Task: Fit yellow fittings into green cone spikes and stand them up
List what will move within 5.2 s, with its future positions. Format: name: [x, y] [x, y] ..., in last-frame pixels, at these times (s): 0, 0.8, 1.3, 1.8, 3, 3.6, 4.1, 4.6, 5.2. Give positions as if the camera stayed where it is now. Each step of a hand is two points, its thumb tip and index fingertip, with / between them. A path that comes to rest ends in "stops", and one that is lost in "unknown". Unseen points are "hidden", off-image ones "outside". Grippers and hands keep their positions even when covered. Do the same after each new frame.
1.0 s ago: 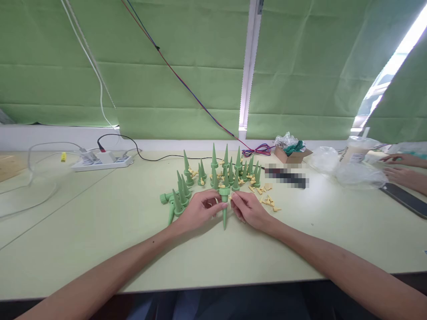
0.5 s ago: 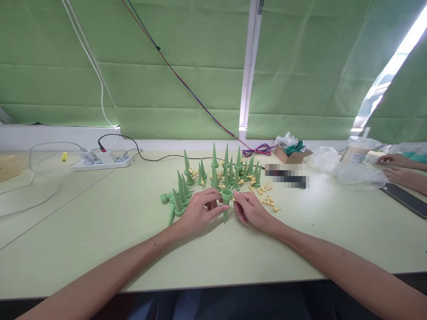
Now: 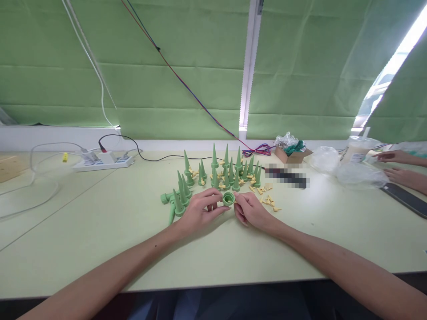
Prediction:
left hand: [227, 207]/[223, 210] [219, 203]/[221, 202] [226, 194]/[220, 211] [227, 203]/[217, 214] [221, 194]/[220, 201] [227, 197]/[224, 211] [230, 205]/[223, 213] [230, 207]/[222, 213] [221, 202]/[221, 200]
right hand: [233, 193]/[244, 215] [233, 192]/[238, 211] [231, 193]/[237, 209] [230, 197]/[239, 210] [235, 188]/[238, 204] [232, 192]/[236, 207] [233, 190]/[239, 209] [231, 191]/[244, 211] [230, 190]/[239, 209]

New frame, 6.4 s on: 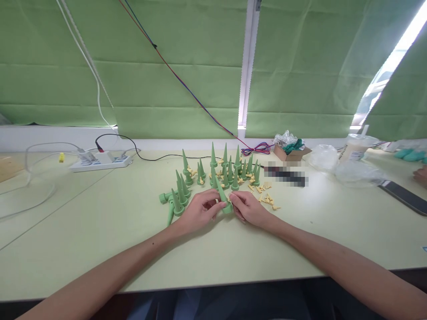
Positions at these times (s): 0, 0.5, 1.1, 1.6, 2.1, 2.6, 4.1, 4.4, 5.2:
left hand: [226, 202]/[218, 213] [224, 207]/[219, 214] [224, 195]/[223, 199] [227, 198]/[222, 210] [229, 201]/[220, 213] [228, 206]/[225, 210] [227, 202]/[217, 213] [225, 206]/[220, 214] [227, 202]/[226, 209]
right hand: [229, 194]/[238, 210] [228, 194]/[242, 214] [235, 185]/[237, 202] [231, 191]/[235, 206] [232, 188]/[237, 209] [231, 192]/[243, 212] stops

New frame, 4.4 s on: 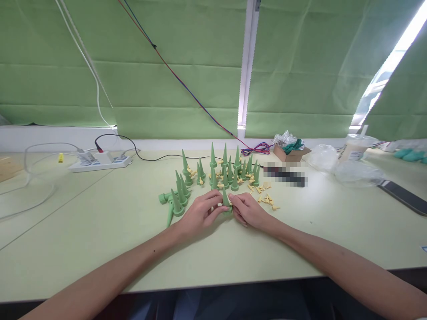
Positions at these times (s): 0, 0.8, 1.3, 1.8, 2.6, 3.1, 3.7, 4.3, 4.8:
green cone spike: [226, 202] [228, 199] [226, 199] [225, 198] [225, 198] [224, 198] [225, 197] [223, 196] [220, 211]
yellow valve fitting: [230, 202] [231, 203] [229, 199] [226, 198] [227, 205] [226, 207] [227, 204] [226, 201] [227, 211]
left hand: [225, 206]/[220, 214] [227, 202]/[226, 209] [230, 200]/[224, 212] [228, 197]/[224, 209] [224, 194]/[222, 213] [226, 196]/[225, 213] [225, 193]/[225, 210] [226, 196]/[224, 203] [226, 204]/[225, 201]
right hand: [228, 194]/[240, 216] [229, 194]/[242, 215] [231, 196]/[240, 212] [229, 198]/[239, 209] [225, 208]/[235, 215] [225, 208]/[231, 214] [222, 207]/[234, 215] [223, 207]/[235, 213] [244, 181]/[247, 187]

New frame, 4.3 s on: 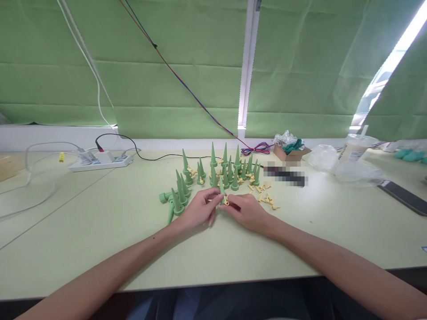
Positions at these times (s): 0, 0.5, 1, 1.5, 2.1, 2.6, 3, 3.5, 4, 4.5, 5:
green cone spike: [223, 196] [220, 210] stops
yellow valve fitting: [226, 201] [227, 211] [230, 211] [229, 209] stops
small yellow screw fitting: hidden hidden hidden hidden hidden hidden hidden [252, 184] [240, 190] [226, 198] [227, 196]
pile of small yellow fittings: [268, 201] [268, 201] [268, 201] [268, 201] [268, 201] [264, 199] [255, 194] [252, 192] [262, 189] stops
left hand: [226, 195]/[224, 203] [226, 204]/[225, 201] [223, 197]/[223, 206] [229, 206]/[226, 205] [223, 197]/[222, 205] [224, 198]/[223, 205] [225, 199]/[224, 206] [223, 198]/[222, 206] [225, 202]/[222, 203] [224, 202]/[226, 205] [221, 200]/[226, 203]
right hand: [223, 207]/[235, 213] [244, 181]/[247, 187] [251, 180]/[251, 184] [255, 183]/[258, 188] [267, 201]/[269, 196] [273, 208]/[271, 198] [266, 198]/[263, 196] [260, 190]/[256, 191] [233, 195]/[229, 197] [229, 198]/[229, 200] [229, 197]/[228, 198]

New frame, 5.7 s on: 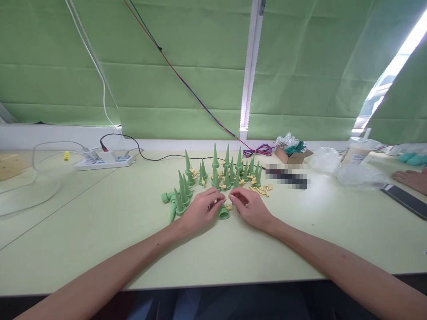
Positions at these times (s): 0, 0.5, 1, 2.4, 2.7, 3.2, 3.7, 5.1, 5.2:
green cone spike: [223, 212] [223, 212] [222, 209] [217, 194] stops
yellow valve fitting: [230, 208] [230, 208] [230, 208] [225, 191] [225, 191] [226, 192] [227, 193] [226, 201] [226, 201]
left hand: [223, 199]/[226, 204] [228, 204]/[225, 208] [228, 211]/[226, 211] [222, 198]/[223, 190] [222, 199]/[223, 191] [223, 199]/[224, 191] [224, 195]/[226, 191] [226, 195]/[224, 202] [225, 195]/[223, 202]
right hand: [230, 197]/[229, 201] [232, 194]/[233, 198] [233, 194]/[233, 198] [236, 191]/[236, 195] [235, 191]/[236, 194] [234, 193]/[234, 196] [232, 195]/[231, 197] [228, 201]/[227, 200] [228, 201]/[227, 201]

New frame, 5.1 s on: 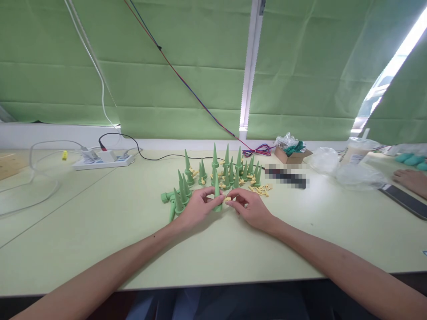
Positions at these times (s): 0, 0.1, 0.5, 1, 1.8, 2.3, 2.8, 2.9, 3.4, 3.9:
right hand: [228, 201]/[227, 200] [228, 201]/[226, 201] [228, 202]/[227, 203] [228, 201]/[231, 209] [228, 203]/[226, 202] [229, 198]/[230, 206] [228, 201]/[233, 212] [228, 201]/[236, 213] [228, 203]/[227, 204] [228, 203]/[229, 208]

